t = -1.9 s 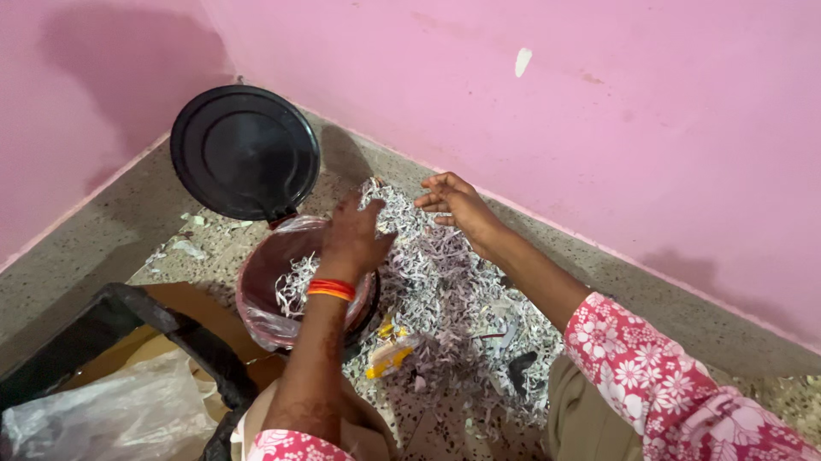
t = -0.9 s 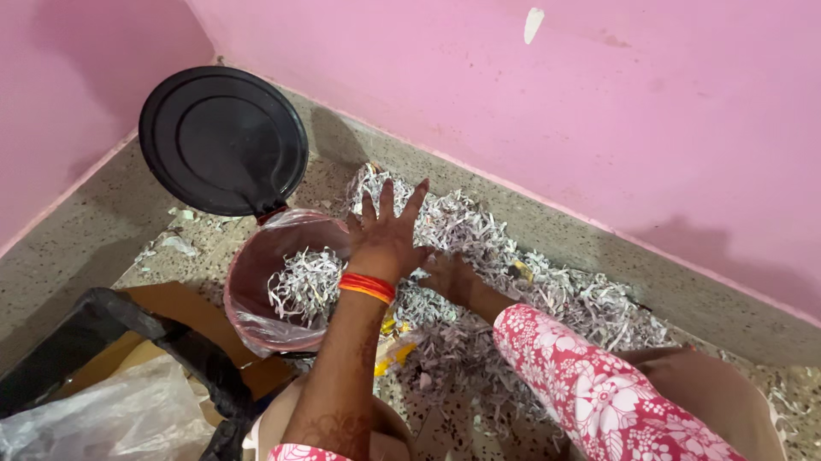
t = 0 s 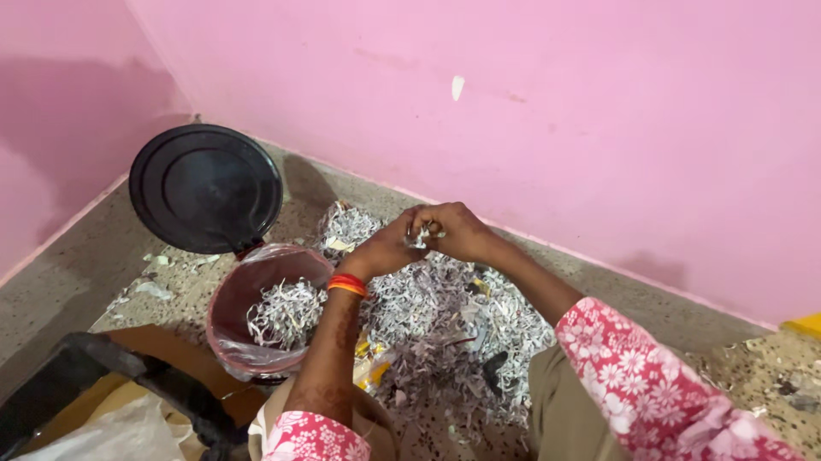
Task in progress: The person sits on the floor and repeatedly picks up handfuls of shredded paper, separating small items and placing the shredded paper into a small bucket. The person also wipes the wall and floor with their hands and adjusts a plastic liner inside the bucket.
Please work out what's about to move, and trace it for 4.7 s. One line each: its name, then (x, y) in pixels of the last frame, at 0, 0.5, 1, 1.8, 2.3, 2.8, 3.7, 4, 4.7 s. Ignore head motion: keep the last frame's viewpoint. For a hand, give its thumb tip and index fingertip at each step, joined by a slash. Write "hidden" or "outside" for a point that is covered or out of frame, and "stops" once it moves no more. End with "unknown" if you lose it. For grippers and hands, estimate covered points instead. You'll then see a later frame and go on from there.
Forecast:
small clump of shredded paper: (421, 236) (405, 197) (398, 205) (397, 223) (285, 216) hidden hidden hidden hidden
left hand: (428, 257)/(427, 206) (406, 209)/(412, 190) (383, 208)/(383, 194) (394, 222)/(394, 205) (302, 231)/(299, 230) (377, 248)/(372, 204) (364, 285)/(358, 219) (367, 286)/(356, 231) (376, 268)/(361, 213)
right hand: (425, 242)/(417, 232) (411, 209)/(413, 176) (417, 212)/(410, 202) (392, 213)/(395, 201) (382, 214)/(377, 208) (410, 211)/(406, 207) (379, 321)/(359, 307) (394, 313)/(377, 297) (426, 261)/(394, 238)

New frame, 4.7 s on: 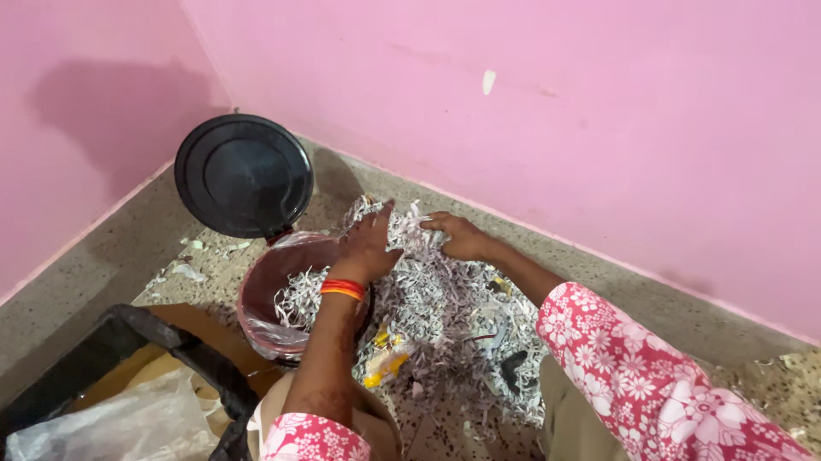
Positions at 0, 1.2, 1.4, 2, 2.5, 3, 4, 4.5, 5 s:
handful of shredded paper: (410, 232) (350, 218) (331, 225) (317, 293) hidden hidden hidden hidden hidden
bunch of shredded paper with yellow and blue wrapper: hidden hidden hidden hidden hidden hidden (454, 268) (452, 219) (434, 205)
left hand: (402, 253)/(390, 199) (337, 218)/(347, 212) (317, 221)/(322, 211) (266, 233)/(274, 230) (347, 217)/(352, 217) (435, 238)/(422, 232) (462, 296)/(441, 269) (451, 244)/(443, 216) (403, 208)/(392, 181)
right hand: (451, 251)/(420, 226) (365, 261)/(350, 224) (351, 260)/(333, 236) (354, 241)/(341, 226) (424, 216)/(418, 209) (490, 235)/(484, 236) (458, 270)/(463, 263) (466, 219)/(464, 209) (474, 198)/(468, 203)

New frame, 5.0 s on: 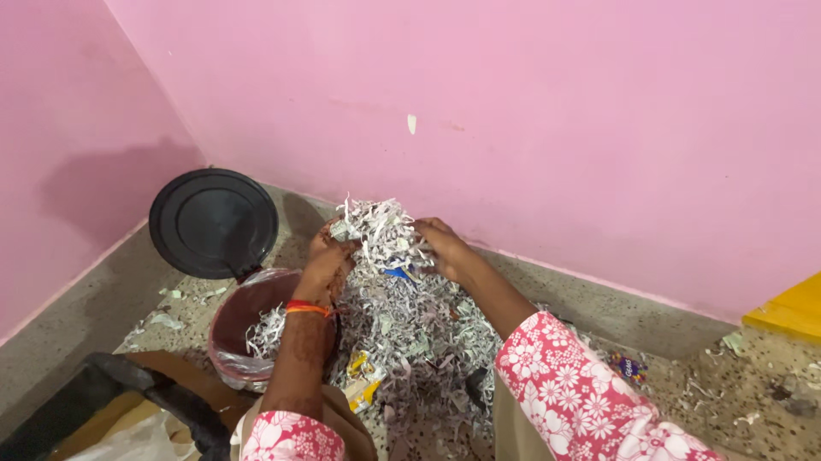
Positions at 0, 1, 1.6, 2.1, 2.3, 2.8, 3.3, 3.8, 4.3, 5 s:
bunch of shredded paper with yellow and blue wrapper: (382, 236) (412, 220) (402, 227) (381, 237) (384, 246) (397, 232) (382, 221) (307, 280) (273, 335) (269, 343)
left hand: (354, 242)/(344, 218) (375, 235)/(367, 218) (373, 235)/(368, 234) (374, 232)/(361, 232) (380, 231)/(377, 223) (372, 221)/(356, 210) (336, 229)/(357, 245) (290, 271)/(294, 265) (243, 309)/(247, 309) (340, 294)/(339, 271)
right hand: (415, 226)/(412, 231) (424, 212)/(438, 193) (415, 213)/(413, 196) (378, 255)/(377, 218) (379, 257)/(370, 220) (408, 228)/(403, 214) (407, 215)/(401, 202) (323, 272)/(313, 260) (303, 317)/(291, 290) (398, 287)/(396, 268)

